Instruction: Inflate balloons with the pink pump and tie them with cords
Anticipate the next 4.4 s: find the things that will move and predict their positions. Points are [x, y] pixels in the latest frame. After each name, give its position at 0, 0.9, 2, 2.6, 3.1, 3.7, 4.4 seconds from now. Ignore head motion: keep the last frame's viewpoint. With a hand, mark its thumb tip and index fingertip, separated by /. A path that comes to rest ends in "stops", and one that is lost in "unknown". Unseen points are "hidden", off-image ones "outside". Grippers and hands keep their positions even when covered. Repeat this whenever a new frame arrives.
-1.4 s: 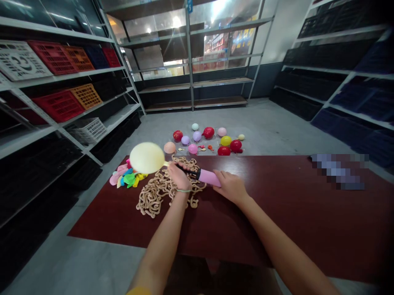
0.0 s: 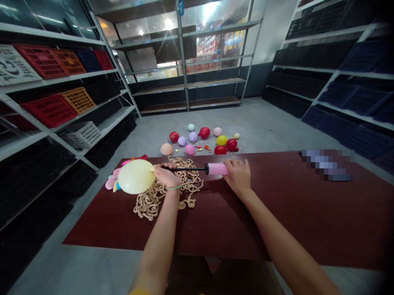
pale yellow balloon: [136, 176] [148, 155] [122, 176] [143, 157] [150, 153] [130, 165] [127, 177]
pink hand pump: [211, 169] [199, 176] [206, 173] [201, 175] [200, 176] [205, 174] [205, 174]
left hand: [160, 163]/[162, 165] [172, 159]/[175, 163] [155, 162]/[158, 164] [167, 161]/[169, 164] [172, 159]/[175, 164] [164, 160]/[167, 163] [163, 159]/[167, 163]
right hand: [225, 171]/[224, 164] [209, 186]/[203, 169] [220, 180]/[211, 167] [214, 182]/[210, 169] [211, 185]/[207, 171] [216, 182]/[213, 170] [216, 182]/[213, 169]

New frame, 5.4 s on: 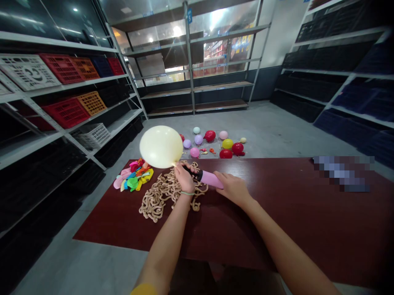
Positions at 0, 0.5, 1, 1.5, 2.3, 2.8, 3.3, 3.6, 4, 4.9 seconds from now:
pale yellow balloon: [161, 147] [148, 157] [150, 156] [151, 156] [136, 167] [140, 162] [141, 156] [145, 167] [111, 162] [181, 140]
right hand: [219, 186]/[215, 174] [215, 189]/[212, 176] [223, 187]/[218, 174] [226, 187]/[219, 175] [223, 188]/[217, 175] [224, 186]/[218, 173] [210, 190]/[210, 170] [210, 189]/[208, 172] [217, 185]/[212, 171] [216, 182]/[210, 172]

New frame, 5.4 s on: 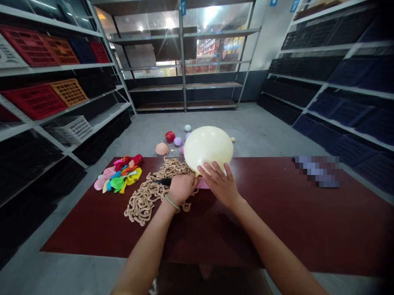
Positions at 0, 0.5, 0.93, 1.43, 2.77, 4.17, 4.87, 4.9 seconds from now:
pale yellow balloon: [208, 149] [214, 153] [221, 153] [228, 153] [171, 138] [203, 153] [202, 148] [201, 148]
beige cord: hidden hidden hidden hidden hidden [194, 148] [184, 164] [184, 164]
left hand: [196, 177]/[192, 180] [203, 180]/[200, 182] [202, 180]/[199, 183] [203, 175]/[204, 184] [170, 163]/[173, 162] [187, 169]/[189, 169] [184, 167]/[185, 167] [184, 167]/[185, 167]
right hand: [208, 177]/[198, 170] [206, 177]/[198, 167] [209, 176]/[203, 170] [216, 176]/[208, 168] [183, 167]/[182, 169] [194, 132]/[193, 134] [186, 158]/[187, 162] [186, 159]/[187, 163]

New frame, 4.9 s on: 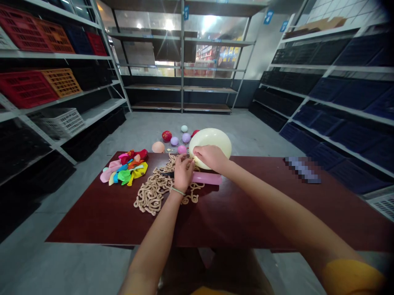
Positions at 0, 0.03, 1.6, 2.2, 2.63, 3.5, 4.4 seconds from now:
pale yellow balloon: [211, 144] [210, 144] [184, 138] [194, 142] [215, 138] [243, 164] [257, 181]
beige cord: [194, 158] [194, 158] [190, 159] [197, 159] [212, 151] [233, 154] [226, 159]
left hand: [193, 161]/[194, 162] [193, 161]/[194, 162] [184, 157]/[186, 161] [188, 157]/[188, 158] [204, 153]/[208, 148] [232, 159]/[228, 166] [239, 168]/[227, 180]
right hand: [197, 153]/[196, 156] [197, 153]/[197, 157] [195, 153]/[193, 155] [208, 156]/[206, 156] [224, 145]/[221, 146] [233, 134]/[226, 131] [212, 143]/[206, 147]

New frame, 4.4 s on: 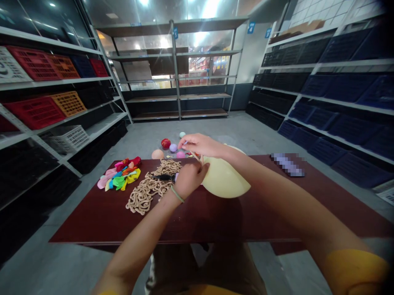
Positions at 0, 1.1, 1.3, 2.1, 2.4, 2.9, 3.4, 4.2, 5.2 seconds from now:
pale yellow balloon: [225, 175] [199, 147] [204, 152] [200, 151] [195, 149] [192, 146] [195, 150] [196, 149] [197, 141]
beige cord: [197, 158] [189, 166] [190, 169] [189, 166] [187, 165] [188, 168] [190, 170] [192, 171] [198, 171]
left hand: [210, 165]/[201, 177] [190, 165]/[190, 167] [193, 169]/[193, 169] [189, 166]/[190, 164] [185, 164]/[186, 164] [190, 166]/[190, 167] [190, 164]/[191, 164] [193, 166]/[192, 171] [199, 170]/[199, 172]
right hand: [183, 146]/[179, 149] [209, 155]/[204, 156] [195, 159]/[193, 163] [194, 163]/[195, 166] [191, 164]/[194, 168] [194, 166]/[194, 169] [202, 163]/[203, 166] [201, 171]/[204, 169] [216, 153]/[229, 139]

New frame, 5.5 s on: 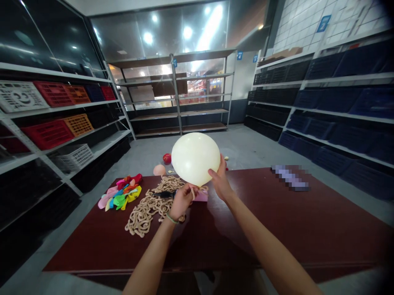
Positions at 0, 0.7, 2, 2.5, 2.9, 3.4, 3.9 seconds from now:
pale yellow balloon: [196, 159] [204, 144] [176, 154] stops
beige cord: [196, 189] [204, 173] hidden hidden hidden hidden hidden
pale green uninflated balloon: hidden hidden hidden hidden [141, 193] [177, 187] [186, 176]
left hand: [198, 190]/[198, 192] [192, 159]/[184, 146] [135, 185]/[138, 183] [119, 192]/[122, 189] [127, 187]/[129, 184] [168, 179]/[173, 183] [179, 177]/[189, 180]
right hand: [209, 170]/[221, 153] [215, 156]/[225, 143] [162, 188]/[159, 189] [136, 192]/[132, 192] [142, 186]/[140, 187] [177, 175]/[175, 177] [193, 183]/[190, 184]

